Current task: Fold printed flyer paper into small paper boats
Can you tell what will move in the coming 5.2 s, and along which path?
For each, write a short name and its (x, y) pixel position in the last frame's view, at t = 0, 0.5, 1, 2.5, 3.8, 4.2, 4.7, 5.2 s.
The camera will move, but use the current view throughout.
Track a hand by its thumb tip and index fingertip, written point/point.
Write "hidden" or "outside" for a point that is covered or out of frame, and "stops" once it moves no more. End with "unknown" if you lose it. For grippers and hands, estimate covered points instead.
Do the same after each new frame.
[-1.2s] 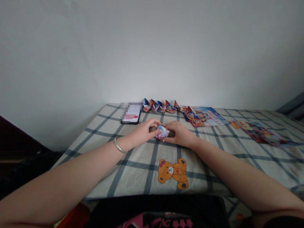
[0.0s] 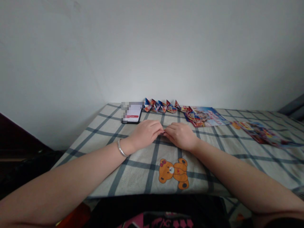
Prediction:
right hand: (163, 134)/(167, 136) (166, 132)/(169, 135) (163, 135)/(168, 136) (165, 131)/(165, 131) (168, 129)/(168, 131) (166, 131)/(167, 132) (166, 132)/(164, 133) (170, 127)/(170, 128)

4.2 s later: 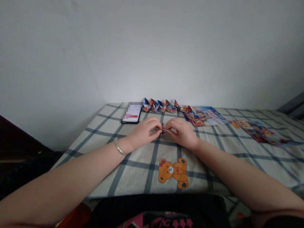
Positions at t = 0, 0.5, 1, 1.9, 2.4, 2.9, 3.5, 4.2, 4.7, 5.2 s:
left hand: (160, 130)/(160, 131) (161, 130)/(159, 132) (158, 127)/(157, 128) (152, 125)/(159, 125) (157, 126)/(162, 123) (160, 128)/(164, 126) (160, 128)/(163, 127) (159, 129)/(163, 128) (157, 128)/(159, 130) (159, 129)/(158, 133)
right hand: (166, 130)/(166, 132) (165, 131)/(163, 133) (169, 127)/(170, 128) (175, 126)/(166, 127) (172, 126)/(167, 125) (168, 131)/(167, 129) (167, 132)/(168, 133) (166, 132)/(166, 132) (167, 131)/(167, 129) (166, 134)/(164, 130)

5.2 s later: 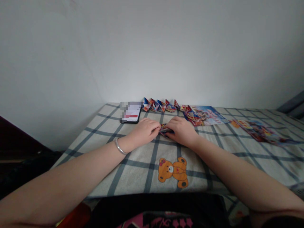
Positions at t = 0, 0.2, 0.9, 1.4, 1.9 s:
left hand: (159, 128)/(158, 132) (159, 127)/(160, 130) (159, 130)/(159, 132) (158, 128)/(159, 131) (152, 124)/(152, 130)

